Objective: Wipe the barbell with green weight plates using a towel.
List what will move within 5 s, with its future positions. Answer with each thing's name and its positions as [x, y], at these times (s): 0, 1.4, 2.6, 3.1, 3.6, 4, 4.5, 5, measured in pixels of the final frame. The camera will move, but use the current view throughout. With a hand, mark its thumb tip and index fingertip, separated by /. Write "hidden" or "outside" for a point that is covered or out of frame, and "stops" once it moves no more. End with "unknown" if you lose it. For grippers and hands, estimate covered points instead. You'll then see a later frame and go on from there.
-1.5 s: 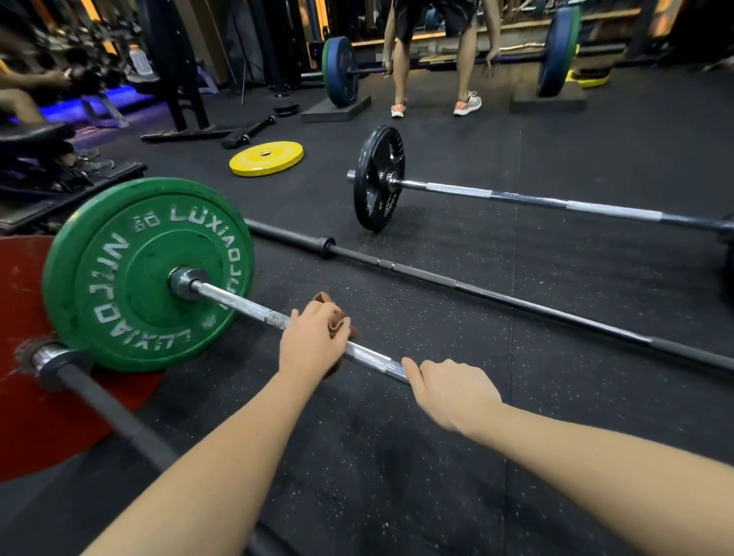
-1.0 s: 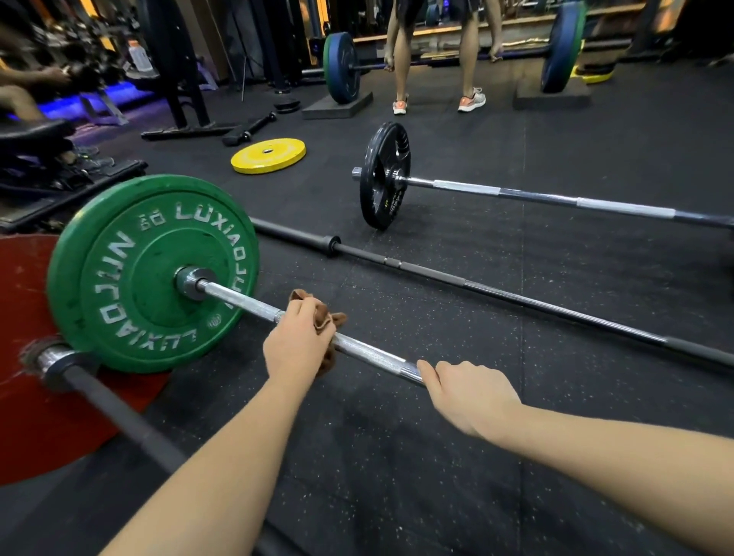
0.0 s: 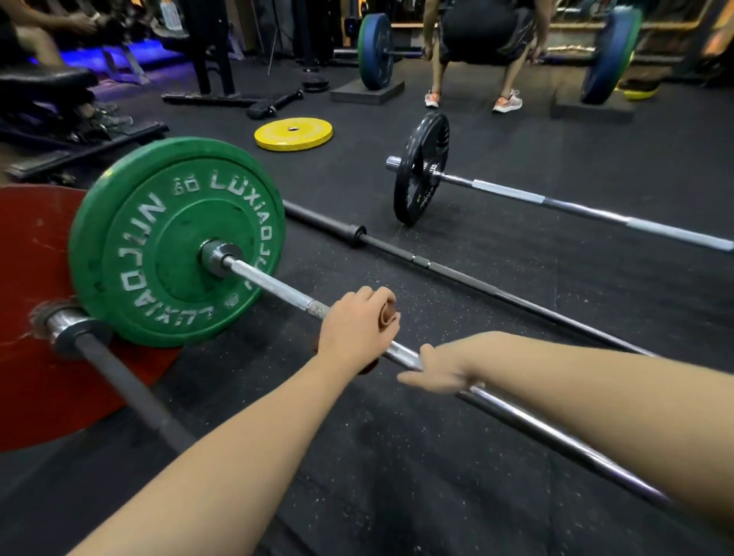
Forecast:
brown towel: [376, 327] [340, 311] [336, 305] [330, 293] [296, 282] [299, 287] [303, 294] [266, 267]
left hand: [395, 319]/[386, 312] [346, 302]/[344, 296] [352, 313]/[346, 306] [345, 296]/[338, 295] [305, 269]/[299, 273] [306, 277]/[302, 276] [316, 289]/[312, 281] [273, 270]/[273, 267]
right hand: [409, 372]/[425, 361] [420, 363]/[408, 352] [424, 359]/[411, 355] [426, 363]/[411, 356] [370, 326]/[361, 300] [371, 321]/[368, 319] stops

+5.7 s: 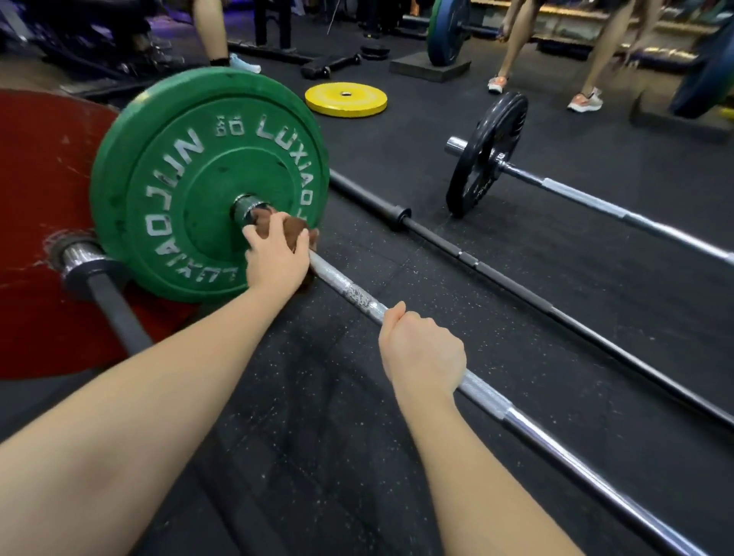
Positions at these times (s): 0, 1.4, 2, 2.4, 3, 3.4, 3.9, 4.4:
brown towel: [288, 233] [284, 278] [293, 271] [284, 266] [286, 273] [282, 270] [296, 286] [304, 297]
left hand: [303, 233]/[287, 221] [289, 269]/[284, 250] [282, 257]/[271, 240] [277, 254]/[262, 235] [276, 251]/[266, 238] [267, 249]/[259, 236] [288, 266]/[282, 251] [299, 277]/[293, 264]
right hand: [407, 304]/[407, 341] [415, 313]/[415, 324] [410, 308]/[413, 336] [409, 312]/[412, 323] [408, 309]/[412, 332] [407, 309]/[413, 337] stops

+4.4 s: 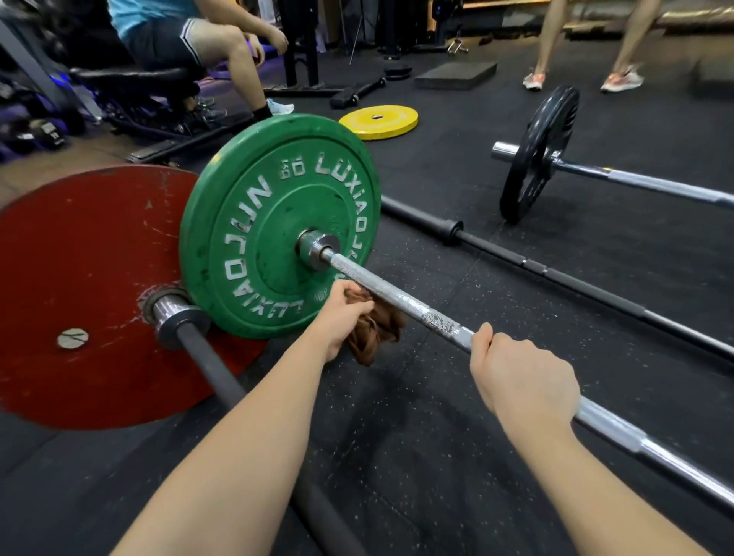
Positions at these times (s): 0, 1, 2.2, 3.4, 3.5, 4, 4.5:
brown towel: [374, 324] [374, 320] [379, 323] [418, 354] [387, 335] [420, 353] [434, 368]
left hand: [367, 305]/[360, 293] [358, 300]/[350, 293] [365, 311]/[357, 304] [398, 330]/[385, 320] [374, 316]/[361, 308] [406, 341]/[397, 322] [416, 347]/[413, 333]
right hand: [492, 328]/[500, 362] [494, 332]/[500, 362] [494, 332]/[503, 366] [495, 331]/[504, 358] [495, 332]/[504, 363] [491, 328]/[501, 367] [480, 328]/[493, 348]

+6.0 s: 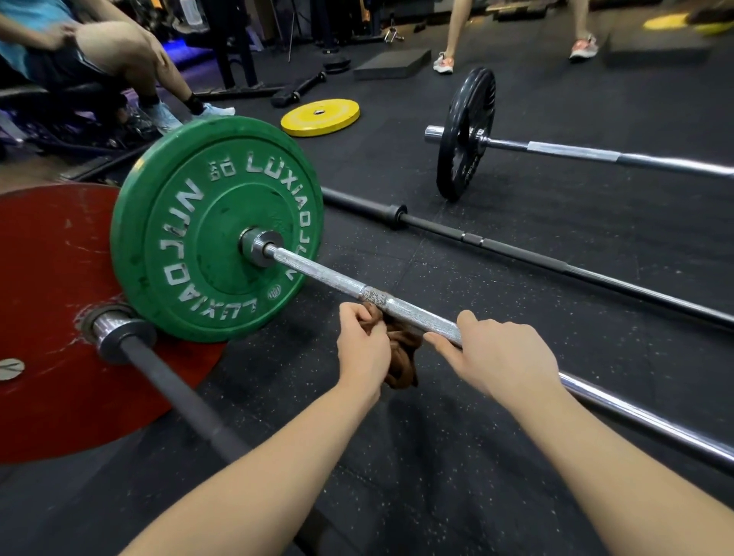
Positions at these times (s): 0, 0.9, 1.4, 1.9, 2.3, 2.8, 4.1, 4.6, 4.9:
brown towel: [398, 347] [360, 324] [385, 340] [429, 363] [401, 349] [411, 345] [476, 383] [536, 434] [571, 435]
left hand: [372, 327]/[369, 320] [339, 316]/[335, 306] [361, 330]/[362, 314] [398, 341]/[399, 329] [376, 337]/[375, 318] [379, 341]/[376, 320] [444, 370]/[444, 356] [508, 397]/[514, 391] [521, 413]/[539, 395]
right hand: [432, 333]/[474, 336] [428, 335]/[473, 338] [439, 333]/[473, 335] [457, 346]/[511, 364] [471, 330]/[509, 366] [530, 347]/[578, 403] [553, 337]/[588, 402] [660, 391]/[703, 458] [666, 393]/[677, 438]

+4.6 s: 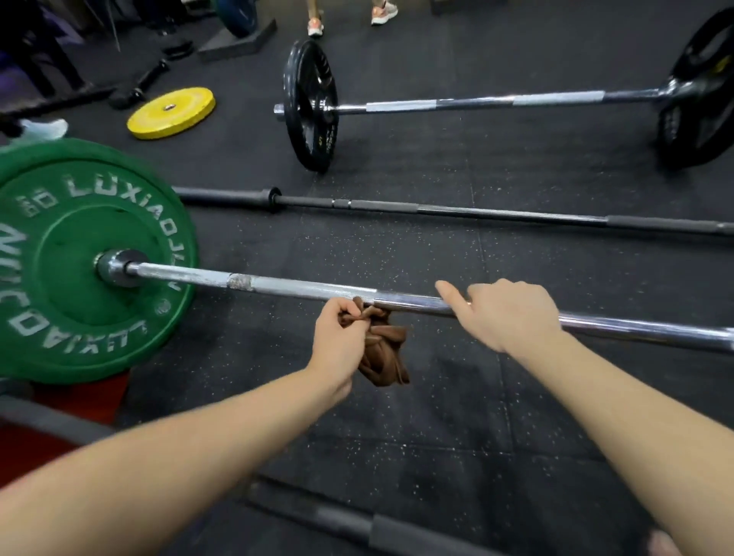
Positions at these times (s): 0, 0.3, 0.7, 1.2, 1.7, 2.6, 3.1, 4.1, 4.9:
brown towel: [382, 344] [403, 335] [413, 338] [422, 336] [420, 332] [486, 348] [490, 361] [484, 332] [492, 328]
left hand: [360, 324]/[357, 318] [368, 332]/[372, 314] [380, 335]/[377, 316] [394, 342]/[391, 318] [388, 337]/[381, 310] [448, 347]/[448, 323] [467, 340]/[463, 324] [460, 298]/[451, 300] [463, 295]/[454, 299]
right hand: [443, 283]/[485, 319] [447, 283]/[472, 311] [535, 310]/[536, 314] [529, 308]/[539, 314] [529, 307]/[542, 316] [531, 304]/[540, 314] [555, 321]/[564, 324] [456, 328]/[500, 320] [471, 331]/[527, 292]

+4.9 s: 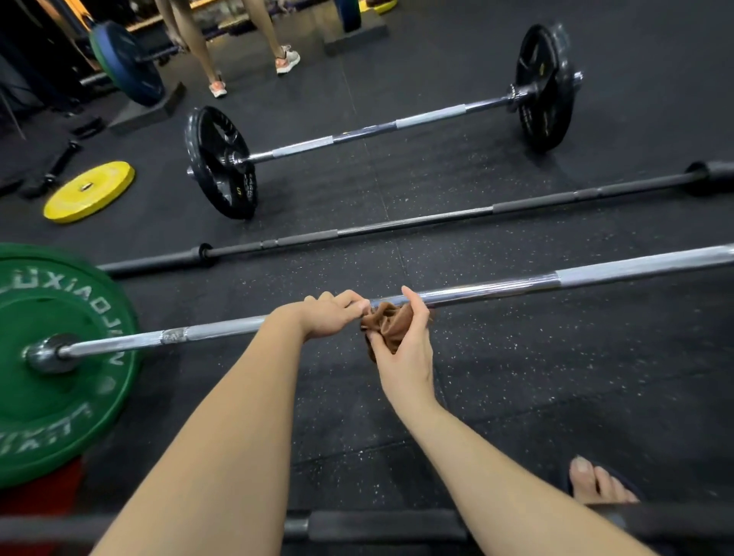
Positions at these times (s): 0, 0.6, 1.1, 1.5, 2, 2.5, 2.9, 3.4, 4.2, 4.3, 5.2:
brown towel: [388, 324] [423, 311] [407, 329] [397, 328] [427, 321] [470, 311] [448, 314] [464, 314] [485, 315] [504, 315] [537, 305]
left hand: [364, 303]/[363, 308] [362, 304]/[362, 302] [361, 304]/[356, 305] [376, 301]/[351, 306] [374, 302]/[351, 312] [374, 299]/[352, 312] [375, 302]/[354, 312] [444, 284]/[442, 292] [451, 280]/[446, 266] [450, 282]/[445, 269] [450, 283]/[447, 275]
right hand: [373, 332]/[406, 288] [408, 330]/[434, 277] [395, 330]/[448, 276] [383, 337]/[415, 273] [407, 332]/[452, 270] [453, 327]/[509, 273] [441, 333]/[500, 276] [440, 311]/[486, 267] [479, 314]/[542, 252] [503, 311]/[550, 247] [528, 313]/[588, 265]

